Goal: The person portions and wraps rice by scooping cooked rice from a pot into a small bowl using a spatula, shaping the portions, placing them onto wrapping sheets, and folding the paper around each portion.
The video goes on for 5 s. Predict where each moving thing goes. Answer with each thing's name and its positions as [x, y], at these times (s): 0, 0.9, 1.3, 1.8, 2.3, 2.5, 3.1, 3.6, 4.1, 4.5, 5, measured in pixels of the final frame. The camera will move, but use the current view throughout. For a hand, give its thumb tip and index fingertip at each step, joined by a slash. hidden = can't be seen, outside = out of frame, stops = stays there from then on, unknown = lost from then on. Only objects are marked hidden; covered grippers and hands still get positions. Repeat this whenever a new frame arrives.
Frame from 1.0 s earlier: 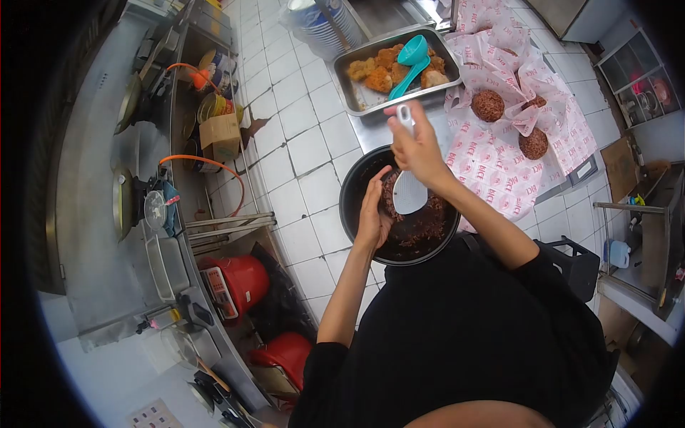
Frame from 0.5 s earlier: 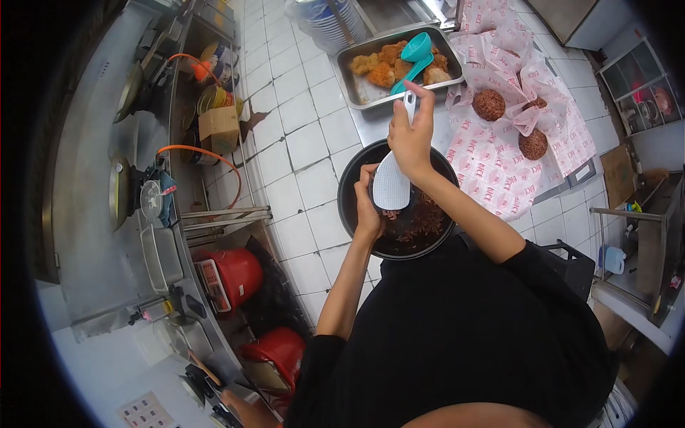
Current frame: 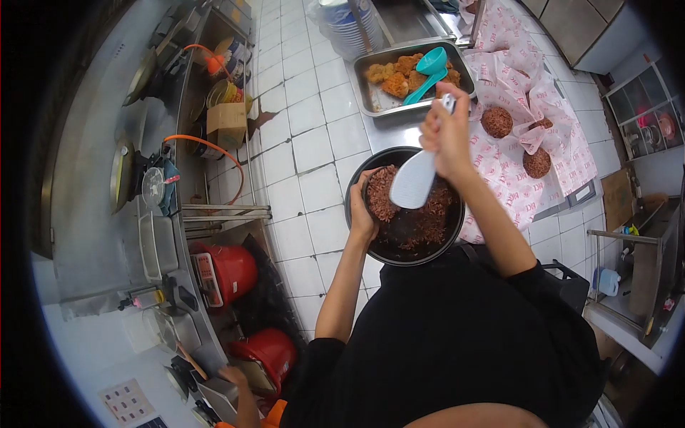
white plastic rice paddle: [424, 158] [396, 169] [390, 165] [408, 181] [411, 204] [415, 211] [420, 198] [418, 216] [449, 181] [414, 183] [436, 169]
small black bowl of red rice: [384, 194] [396, 199] [386, 192] [347, 191] [360, 198] [360, 195] [359, 195] [357, 195] [363, 195] [381, 194] [405, 194]
left hand: [359, 177]/[385, 167] [370, 175]/[392, 167] [362, 169]/[386, 163] [312, 178]/[337, 169] [330, 180]/[357, 172] [330, 178]/[356, 171] [328, 180]/[353, 171] [325, 181]/[348, 172] [329, 180]/[357, 173] [408, 181]/[410, 173] [378, 169]/[407, 165]
right hand: [433, 100]/[438, 85] [383, 119]/[382, 94] [380, 112]/[385, 88] [403, 162]/[390, 141] [402, 190]/[398, 176] [410, 198]/[406, 183] [416, 190]/[413, 172] [418, 195]/[413, 185] [461, 144]/[466, 137] [405, 169]/[411, 156] [444, 105]/[433, 101]

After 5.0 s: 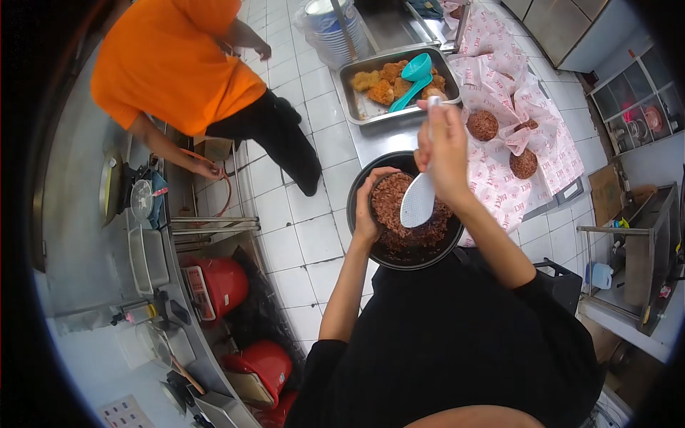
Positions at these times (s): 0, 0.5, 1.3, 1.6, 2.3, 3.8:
white plastic rice paddle: [424, 174] [402, 173] [409, 165] [397, 168] [404, 171] [391, 173]
small black bowl of red rice: [394, 200] [400, 204] [386, 189] [389, 195] [386, 186] [381, 198]
left hand: [366, 177]/[395, 171] [373, 181]/[393, 176] [360, 168]/[387, 162] [361, 172]/[388, 161] [364, 165]/[388, 157] [355, 182]/[377, 167]
right hand: [431, 110]/[420, 107] [388, 124]/[404, 107] [405, 109]/[411, 82] [397, 113]/[396, 83] [393, 116]/[378, 89] [383, 131]/[378, 113]

